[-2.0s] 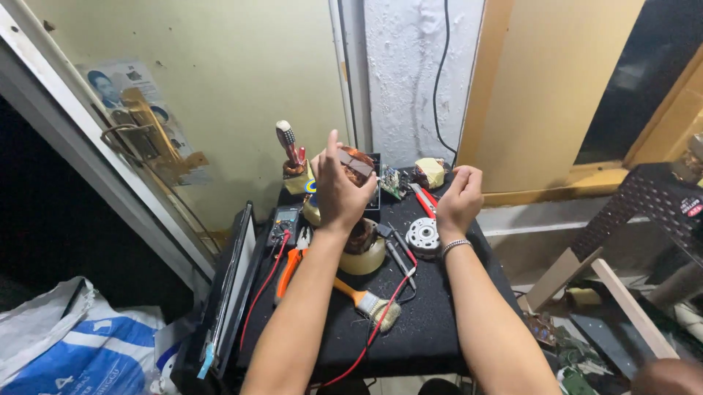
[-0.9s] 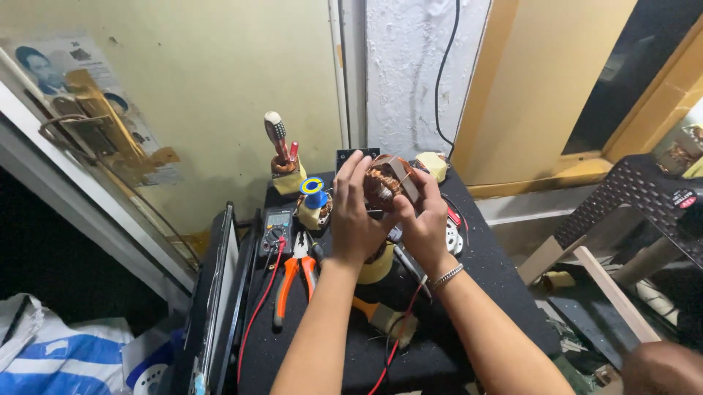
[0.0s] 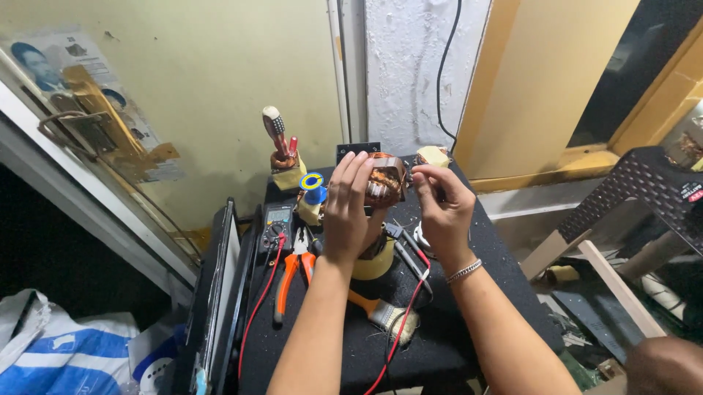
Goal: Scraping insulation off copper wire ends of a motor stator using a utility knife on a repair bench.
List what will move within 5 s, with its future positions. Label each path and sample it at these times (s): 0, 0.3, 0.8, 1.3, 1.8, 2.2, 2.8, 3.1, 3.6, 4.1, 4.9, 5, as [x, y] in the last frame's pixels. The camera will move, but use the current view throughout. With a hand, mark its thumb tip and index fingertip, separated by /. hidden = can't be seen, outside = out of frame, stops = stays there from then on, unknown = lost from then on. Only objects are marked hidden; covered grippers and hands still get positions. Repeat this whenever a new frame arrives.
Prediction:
copper-wound motor stator: [382, 180] [384, 180] [388, 183] [381, 179] [385, 182] [385, 182] [384, 183] [376, 179] [365, 184] stops
left hand: [394, 192]/[373, 160] [397, 193]/[375, 160] [399, 196]/[380, 162] [394, 192]/[369, 159] [398, 196]/[376, 162] [396, 195]/[377, 161] [399, 211]/[368, 158] [365, 174]/[351, 154] [336, 168]/[350, 159] [347, 170]/[360, 160] [340, 171]/[353, 160] [340, 171]/[354, 160]
right hand: [417, 173]/[414, 168] [415, 173]/[414, 171] [413, 177]/[410, 177] [411, 179]/[409, 169] [425, 174]/[418, 172] [415, 178]/[409, 173] [419, 173]/[415, 177] [419, 173]/[412, 175] [395, 185]/[397, 184] [398, 183]/[399, 186] [390, 187]/[390, 186] [392, 186]/[391, 184]

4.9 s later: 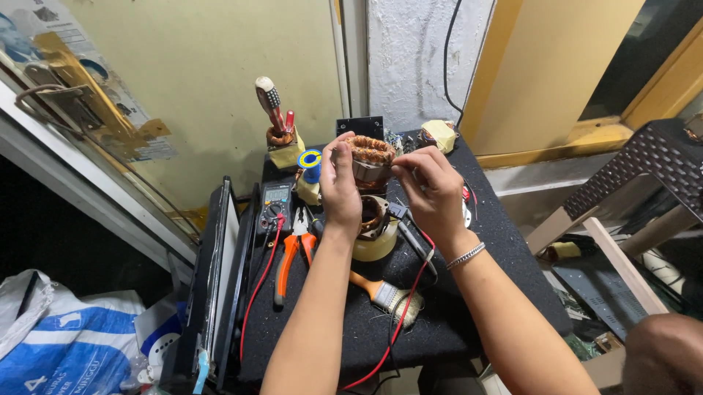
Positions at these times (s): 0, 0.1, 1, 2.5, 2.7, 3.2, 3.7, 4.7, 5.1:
left hand: [339, 146]/[354, 134] [340, 145]/[355, 133] [347, 146]/[347, 135] [360, 152]/[350, 138] [357, 151]/[349, 138] [334, 145]/[342, 137] stops

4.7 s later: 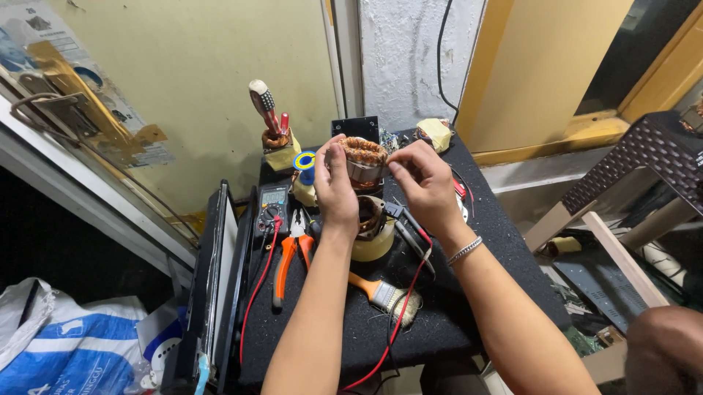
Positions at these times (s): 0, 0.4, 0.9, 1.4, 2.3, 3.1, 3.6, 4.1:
left hand: [335, 144]/[347, 135] [333, 147]/[337, 139] [353, 152]/[342, 138] [335, 148]/[338, 140] [335, 146]/[333, 140] [335, 149]/[332, 141] [345, 149]/[336, 141] [324, 147]/[327, 141]

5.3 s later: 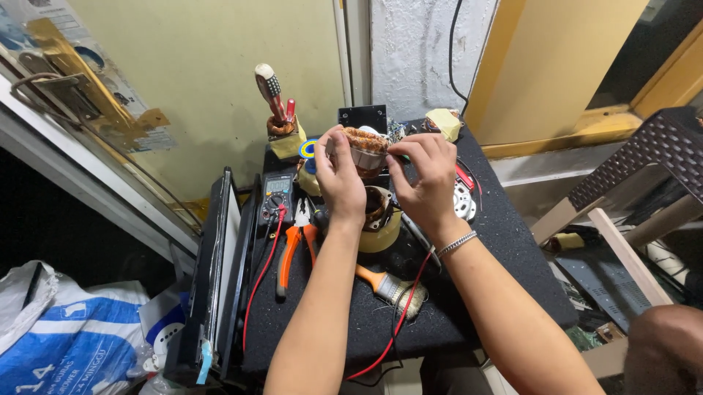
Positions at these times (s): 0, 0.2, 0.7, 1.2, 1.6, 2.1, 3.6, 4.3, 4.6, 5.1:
left hand: [335, 133]/[340, 129] [344, 135]/[339, 128] [344, 134]/[340, 129] [328, 133]/[331, 129] [332, 133]/[335, 129] [334, 132]/[345, 128] [337, 136]/[335, 131] [345, 136]/[341, 130] [353, 137]/[345, 131] [335, 134]/[335, 129]

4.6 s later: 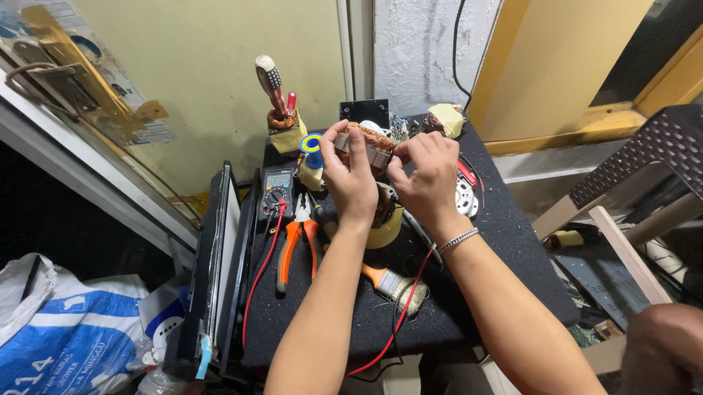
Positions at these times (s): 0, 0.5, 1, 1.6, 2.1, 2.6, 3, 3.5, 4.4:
copper-wound motor stator: [367, 147] [360, 147] [357, 148] [312, 145] [312, 144] [328, 146] [350, 149] [342, 151] [352, 157]
left hand: [356, 132]/[347, 125] [337, 128]/[336, 123] [319, 131]/[340, 123] [263, 140]/[284, 121] [265, 135]/[281, 122] [289, 131]/[306, 121] [319, 128]/[335, 119] [311, 129]/[315, 130] [321, 137]/[333, 139]
right hand: [396, 157]/[397, 158] [391, 152]/[384, 148] [389, 153]/[389, 148] [422, 128]/[423, 135] [466, 115]/[441, 117] [421, 149]/[451, 103] [379, 162]/[378, 159] [360, 187]/[354, 189] [369, 179]/[366, 171]

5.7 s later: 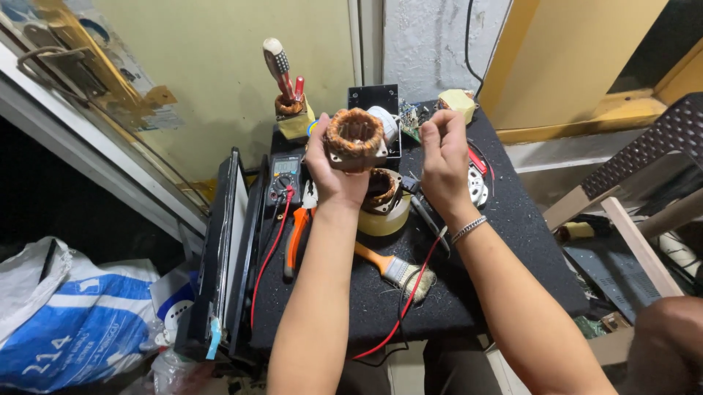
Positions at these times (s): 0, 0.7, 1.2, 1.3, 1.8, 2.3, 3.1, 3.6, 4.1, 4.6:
copper-wound motor stator: [355, 139] [331, 137] [307, 129] [310, 123] [376, 128] [386, 149] [309, 138] [311, 135] [331, 135] [365, 134]
left hand: [329, 114]/[342, 117] [303, 125]/[331, 112] [260, 129]/[293, 118] [271, 119]/[291, 112] [349, 103]/[365, 115] [376, 115]/[387, 118] [275, 131]/[301, 112] [271, 129]/[300, 120] [293, 124]/[316, 118] [353, 113]/[354, 99]
right hand: [432, 119]/[428, 124] [431, 128]/[422, 123] [521, 106]/[510, 90] [510, 102]/[502, 90] [395, 144]/[400, 121] [403, 136]/[408, 126] [539, 113]/[506, 108] [545, 105]/[532, 95] [479, 105]/[524, 106] [366, 163]/[384, 103]

